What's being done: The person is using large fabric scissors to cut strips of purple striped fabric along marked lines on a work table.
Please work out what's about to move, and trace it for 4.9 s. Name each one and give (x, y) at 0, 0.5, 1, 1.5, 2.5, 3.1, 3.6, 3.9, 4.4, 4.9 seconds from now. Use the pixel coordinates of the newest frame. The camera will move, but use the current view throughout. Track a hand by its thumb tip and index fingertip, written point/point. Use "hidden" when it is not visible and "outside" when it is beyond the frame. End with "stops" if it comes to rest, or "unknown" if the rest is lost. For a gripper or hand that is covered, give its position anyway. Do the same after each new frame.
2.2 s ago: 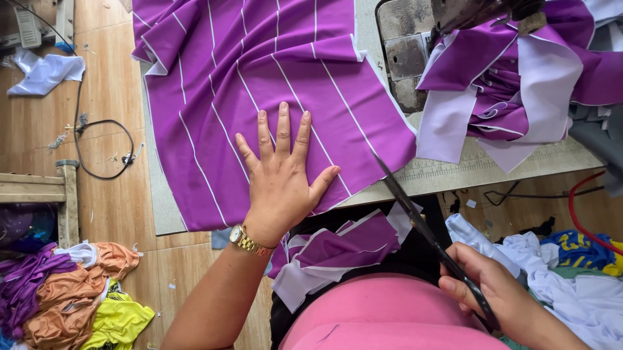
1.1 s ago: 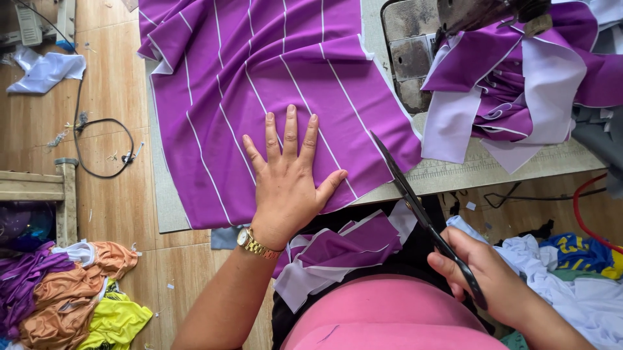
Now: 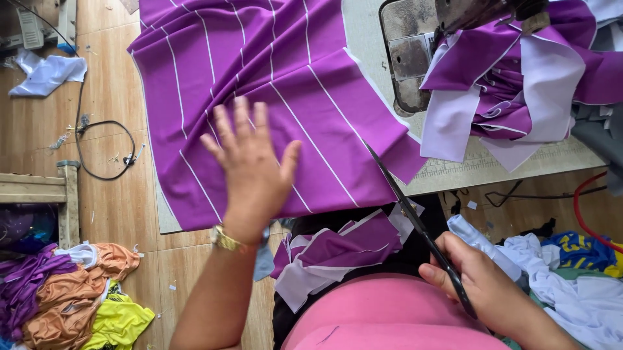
large black fabric scissors: (416, 224) (456, 280) (434, 233) (442, 245) (427, 228) (430, 231) (419, 212) (420, 210) (407, 188) (397, 171)
purple fabric sheet with white lines: (268, 109) (276, 115) (279, 114) stops
left hand: (298, 141)/(259, 102) (459, 251)/(466, 187) (338, 176)/(308, 119) (342, 186)/(311, 128) (335, 183)/(295, 125) (346, 196)/(293, 137) (335, 176)/(295, 123) (343, 174)/(302, 116) (363, 172)/(320, 113) (366, 177)/(323, 118)
right hand: (422, 268)/(439, 271) (429, 279)/(417, 266) (449, 280)/(455, 289) (455, 290)/(476, 300) (436, 274)/(460, 284) (440, 276)/(461, 286) (428, 253)/(444, 266) (432, 250)/(453, 268) (415, 221)/(440, 240) (403, 201)/(432, 220)

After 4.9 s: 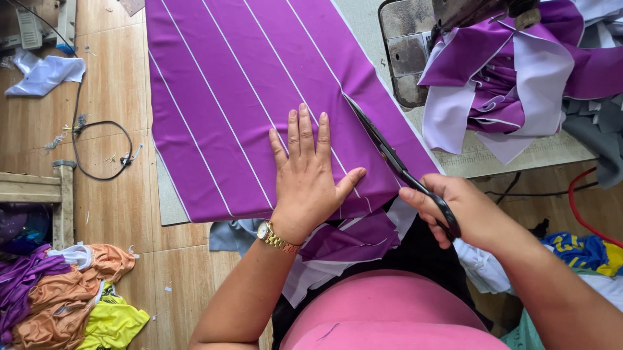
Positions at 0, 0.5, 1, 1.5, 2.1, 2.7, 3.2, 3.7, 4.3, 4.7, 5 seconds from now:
large black fabric scissors: (394, 163) (380, 140) (371, 121) (360, 102) (341, 77) (329, 57) (325, 40) (313, 26) outside outside outside
left hand: (365, 171)/(322, 112) (366, 178)/(362, 135) (390, 186)/(371, 134) (396, 204)/(378, 145) (399, 212)/(384, 149) (405, 228)/(393, 161) (389, 158)/(365, 98) (393, 172)/(375, 116) (395, 175)/(376, 119) (394, 179)/(379, 126) (394, 181)/(379, 129)
right hand: (401, 192)/(429, 211) (383, 165)/(402, 188) (379, 139)/(393, 165) (362, 121)/(379, 146) (336, 94)/(361, 121) (317, 65)/(342, 95) (311, 42)/(339, 74) (297, 33)/(324, 57) outside/(313, 27) outside/(305, 13) outside/(300, 9)

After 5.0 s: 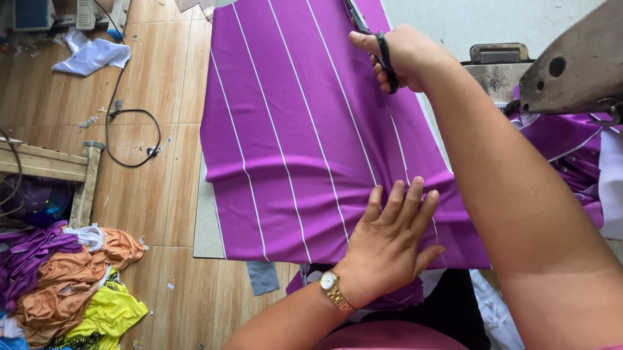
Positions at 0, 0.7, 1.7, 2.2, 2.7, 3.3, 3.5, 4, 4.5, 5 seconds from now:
large black fabric scissors: (365, 32) (359, 23) (379, 55) (429, 127) (503, 276) (478, 285) (464, 291) (472, 296) (465, 289) (459, 278)
purple fabric sheet with white lines: (326, 136) (310, 132) (311, 143) (323, 132) (323, 131) (320, 128) (316, 134) stops
purple fabric strip: (423, 156) (415, 155) (381, 305) stops
left hand: (441, 252)/(435, 195) (468, 252)/(443, 196) (370, 326)/(374, 305) (382, 121)/(352, 80) (378, 162)/(340, 106) (388, 211)/(359, 153) (389, 221)/(365, 164) (390, 221)/(365, 164) (389, 221)/(365, 165) (390, 228)/(369, 170)
right hand: (348, 36)/(370, 58) (339, 46)/(366, 53) (365, 81)/(396, 69) (413, 164)/(446, 181) (519, 346)/(514, 342) (493, 330)/(483, 340) (484, 347)/outside (489, 346)/outside (477, 339)/outside (472, 331)/(485, 341)

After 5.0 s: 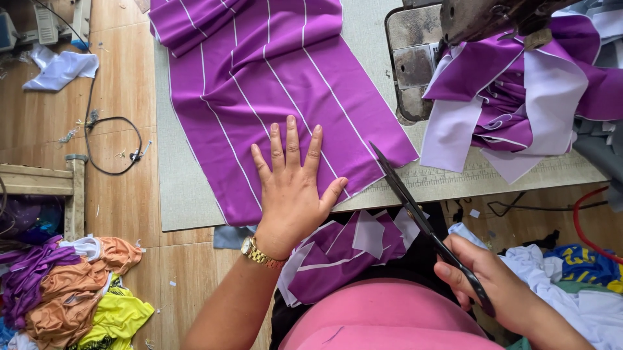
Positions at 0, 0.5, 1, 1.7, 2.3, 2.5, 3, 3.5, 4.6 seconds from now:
large black fabric scissors: (421, 220) (415, 216) (419, 220) (429, 238) (423, 234) (426, 235) (428, 238) (422, 233) (427, 251)
left hand: (347, 179)/(317, 125) (346, 179)/(318, 126) (347, 180)/(320, 126) (345, 182)/(320, 130) (350, 183)/(318, 134) (357, 192)/(324, 142) (318, 162)/(278, 116) (328, 191)/(283, 147) (480, 284)/(481, 228)
right hand: (435, 265)/(448, 273) (427, 258)/(451, 268) (430, 260)/(454, 270) (458, 290)/(452, 292) (434, 278)/(452, 289) (442, 279)/(447, 288) (438, 279)/(456, 289) (432, 277)/(450, 288) (426, 287)/(429, 287)

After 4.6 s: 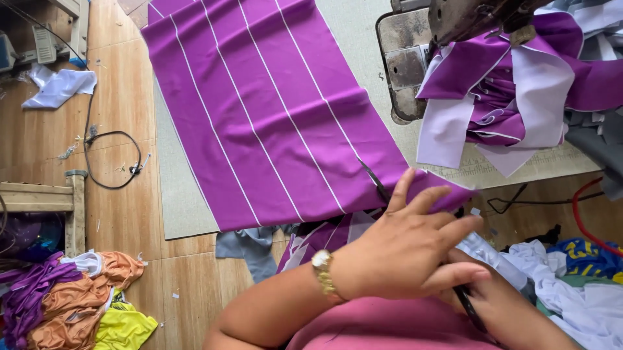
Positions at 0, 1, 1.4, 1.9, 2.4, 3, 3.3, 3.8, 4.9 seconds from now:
large black fabric scissors: (428, 248) (431, 245) (426, 236) (419, 227) (415, 220) (407, 204) (410, 202) (404, 182) (373, 134)
purple fabric sheet with white lines: (273, 117) (282, 114) (283, 115) (286, 113) (285, 114) (282, 114) (283, 116) (283, 114) (274, 116)
left hand: (480, 275)/(479, 221) (346, 183)/(315, 134) (348, 187)/(317, 136) (352, 192)/(317, 139) (325, 183)/(287, 138) (350, 193)/(314, 141) (358, 202)/(329, 148) (392, 210)/(378, 163) (400, 233)/(401, 181)
right hand: (429, 283)/(432, 283) (448, 295)/(456, 301) (437, 281)/(457, 294) (430, 270)/(456, 286) (427, 263)/(444, 274) (417, 247)/(442, 263) (424, 245)/(443, 261) (416, 214)/(437, 232) (379, 164)/(408, 174)

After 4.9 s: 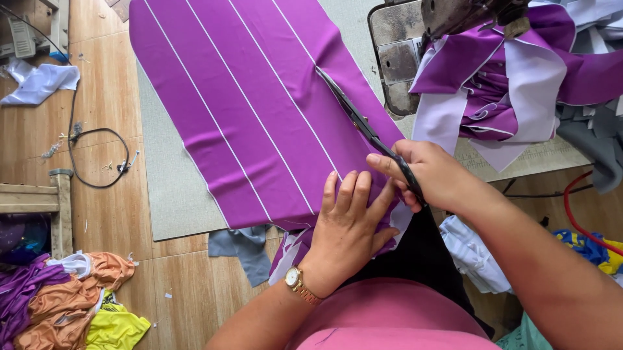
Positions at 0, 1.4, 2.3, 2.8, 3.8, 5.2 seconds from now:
large black fabric scissors: (366, 131) (329, 72) (310, 41) (303, 20) outside (301, 18)
purple fabric sheet with white lines: (265, 114) (274, 112) (267, 111) (267, 107) (259, 101) (270, 114)
purple fabric strip: hidden hidden (373, 126) (373, 126) (355, 101) (335, 245)
left hand: (394, 231)/(394, 179) (387, 182)/(372, 134) (385, 184)/(372, 138) (385, 186)/(372, 140) (393, 182)/(374, 141) (337, 205)/(311, 151)
right hand: (373, 162)/(402, 172) (320, 84)/(350, 114) (299, 43)/(322, 71) (288, 23)/(311, 46) outside/(292, 7) (281, 30)/(317, 48)

